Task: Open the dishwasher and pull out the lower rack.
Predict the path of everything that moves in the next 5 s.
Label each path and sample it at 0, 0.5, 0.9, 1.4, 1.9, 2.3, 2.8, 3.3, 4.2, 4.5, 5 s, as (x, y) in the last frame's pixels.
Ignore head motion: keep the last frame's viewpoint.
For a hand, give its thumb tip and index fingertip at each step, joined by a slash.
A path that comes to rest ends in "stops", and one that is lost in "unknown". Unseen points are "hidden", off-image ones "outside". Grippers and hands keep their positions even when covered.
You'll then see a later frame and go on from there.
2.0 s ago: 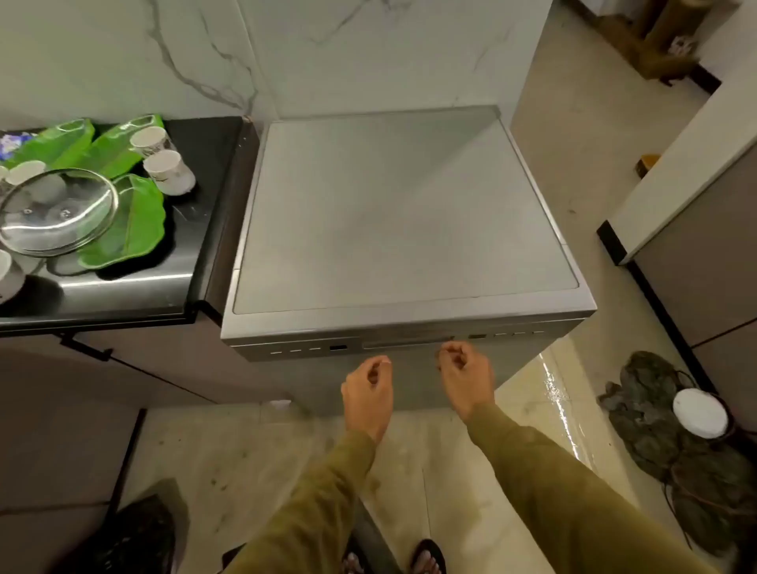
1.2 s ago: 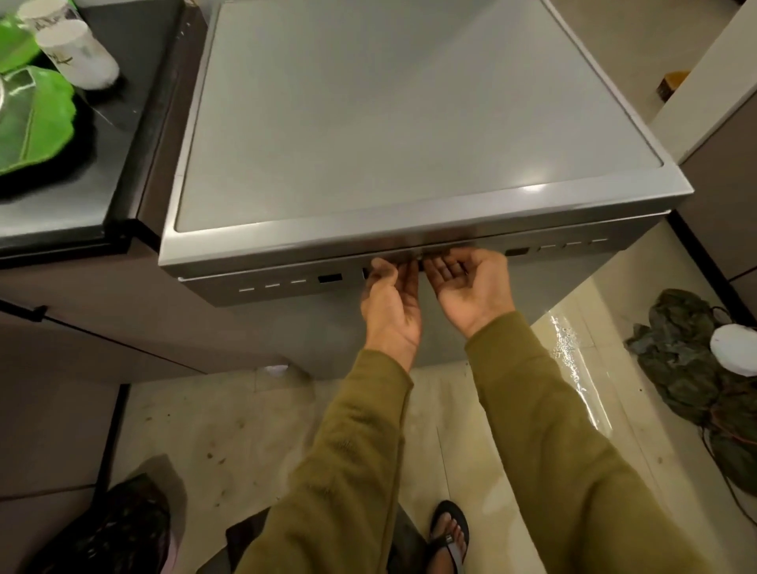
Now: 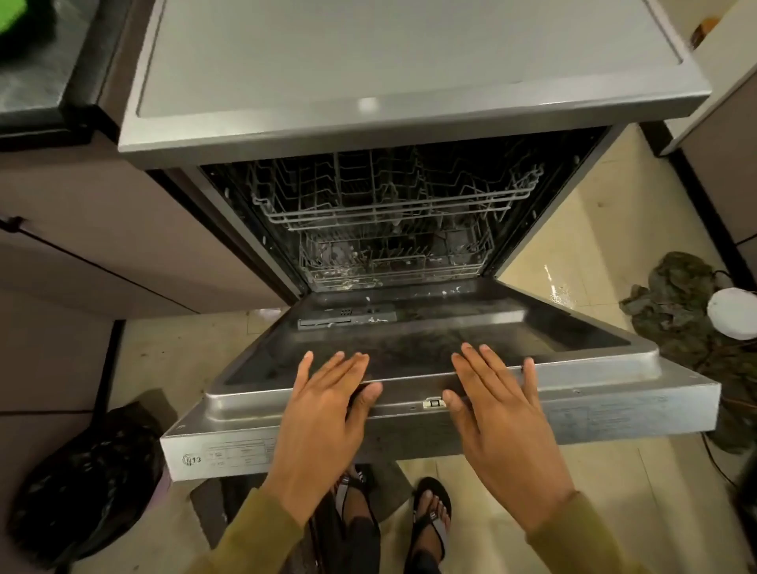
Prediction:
stainless steel dishwasher door: (420, 349) (414, 398) (418, 410) (415, 408) stops
lower wire dishwasher rack: (395, 252) (395, 252) (395, 252) (395, 252) (395, 252) (395, 252) (395, 252) (395, 252) (395, 249) (395, 265) (401, 315)
left hand: (378, 385)/(367, 353) (392, 534)/(384, 503) outside/(374, 543) unknown
right hand: (448, 390)/(450, 357) (447, 495)/(441, 475) unknown

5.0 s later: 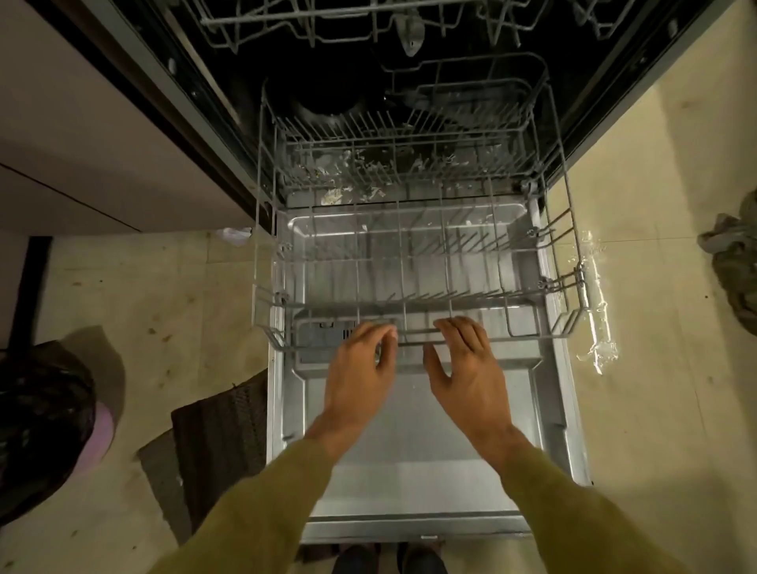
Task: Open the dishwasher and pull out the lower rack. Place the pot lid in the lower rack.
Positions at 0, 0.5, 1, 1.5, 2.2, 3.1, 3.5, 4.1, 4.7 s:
lower wire dishwasher rack: (414, 219) (419, 315) (419, 330) (420, 326) (420, 326) (420, 326) hidden hidden hidden
left hand: (393, 334)/(396, 327) (401, 462)/(404, 460) (403, 483)/(407, 465) (411, 489)/(393, 454) (266, 394)/(268, 341) unknown
right hand: (430, 349)/(440, 325) (444, 475)/(446, 457) (440, 508)/(447, 501) (436, 465)/(442, 444) (396, 290)/(449, 207) unknown

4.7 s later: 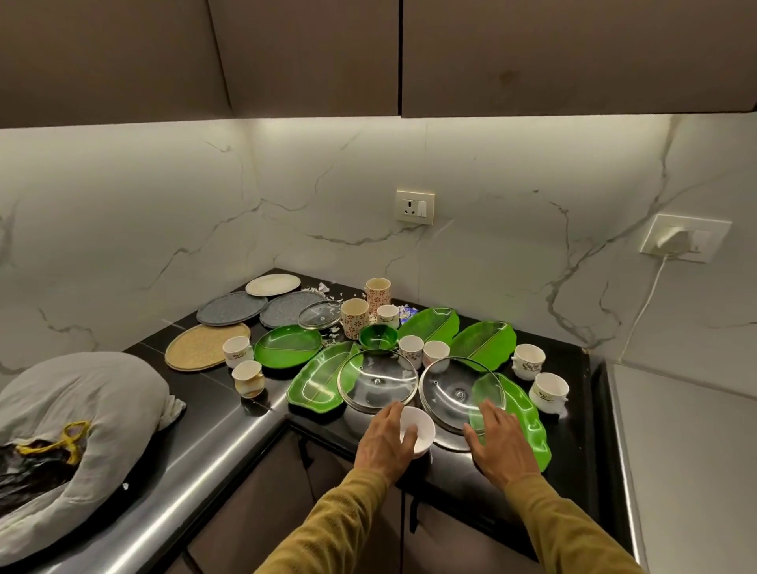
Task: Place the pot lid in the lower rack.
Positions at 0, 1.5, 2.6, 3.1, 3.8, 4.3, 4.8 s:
large glass pot lid: (461, 394) (461, 394) (464, 402) (467, 358) hidden hidden hidden
left hand: (413, 422)/(401, 397) (379, 374)/(378, 367) (410, 381)/(410, 375) (417, 366)/(414, 368) unknown
right hand: (464, 427)/(481, 407) (439, 378)/(453, 366) (488, 378)/(485, 384) (489, 327)/(493, 346) unknown

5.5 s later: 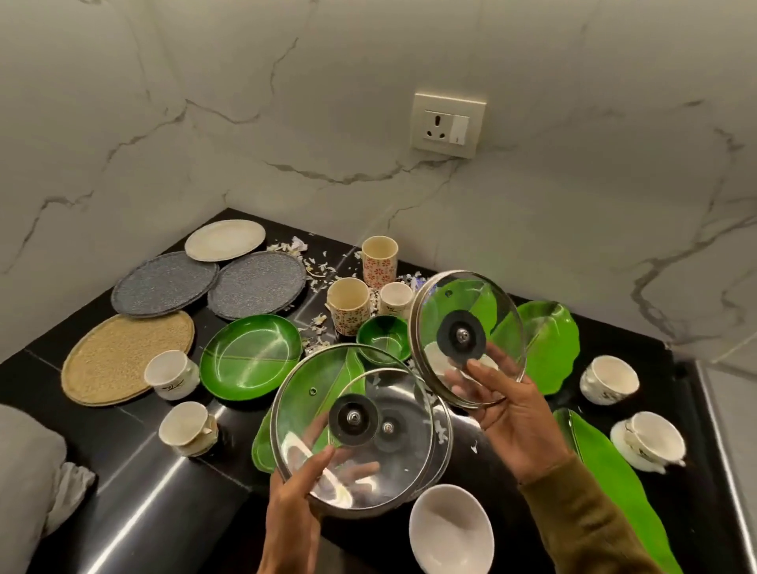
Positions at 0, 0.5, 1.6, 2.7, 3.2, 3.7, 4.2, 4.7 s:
large glass pot lid: (352, 427) (370, 435) outside outside outside outside outside outside
small glass pot lid: (466, 338) (507, 410) hidden hidden hidden outside outside outside
left hand: (342, 460)/(339, 413) (356, 463)/(359, 417) outside unknown
right hand: (469, 368)/(470, 337) (505, 440)/(525, 397) outside unknown

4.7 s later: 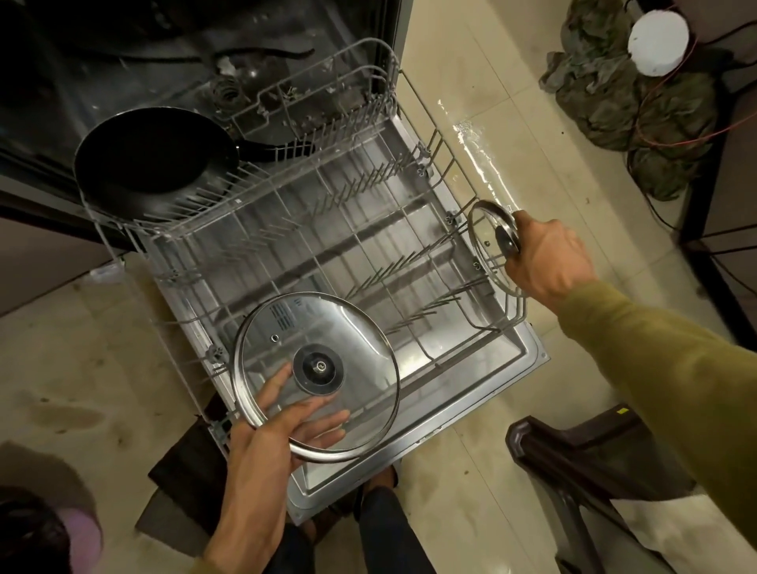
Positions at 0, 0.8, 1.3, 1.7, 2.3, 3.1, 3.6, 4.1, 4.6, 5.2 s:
large glass pot lid: (316, 375) (332, 362) (330, 370) (329, 379) (328, 379) (521, 315) (504, 263) (496, 252) (465, 269) (447, 262)
small glass pot lid: (497, 247) (495, 248) (483, 245) (477, 245) (470, 252) (469, 254) (469, 254) (469, 254) (469, 254) hidden
left hand: (326, 406)/(305, 359) (328, 396)/(317, 348) (332, 402)/(316, 355) (330, 412)/(318, 364) (329, 411)/(318, 363) (399, 407)/(400, 395) (353, 416)/(366, 408) (352, 422)/(365, 413) (346, 427)/(360, 417) (339, 405)/(350, 398)
right hand: (508, 253)/(513, 235) (506, 253)/(508, 238) (500, 250)/(495, 220) (489, 245)/(489, 219) (474, 250)/(485, 228) (544, 347)/(534, 305) (536, 283)/(523, 261) (524, 264)/(516, 254) (478, 270)/(481, 263) (440, 274)/(470, 225)

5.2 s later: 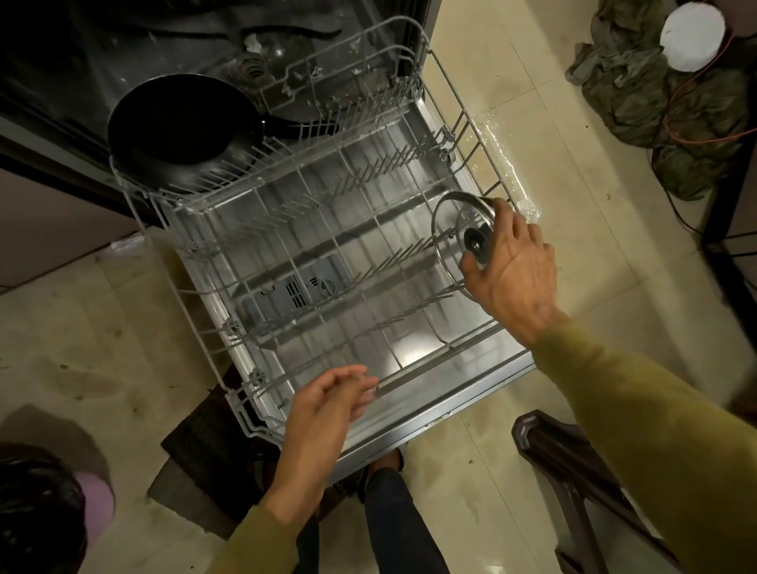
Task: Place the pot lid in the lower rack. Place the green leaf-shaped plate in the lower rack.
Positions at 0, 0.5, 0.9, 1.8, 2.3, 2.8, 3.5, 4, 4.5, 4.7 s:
large glass pot lid: (470, 243) (559, 219) hidden hidden hidden hidden hidden hidden hidden hidden
left hand: (358, 375)/(369, 370) (168, 248)/(135, 169) unknown
right hand: (462, 254)/(496, 206) (232, 148)/(305, 53) unknown

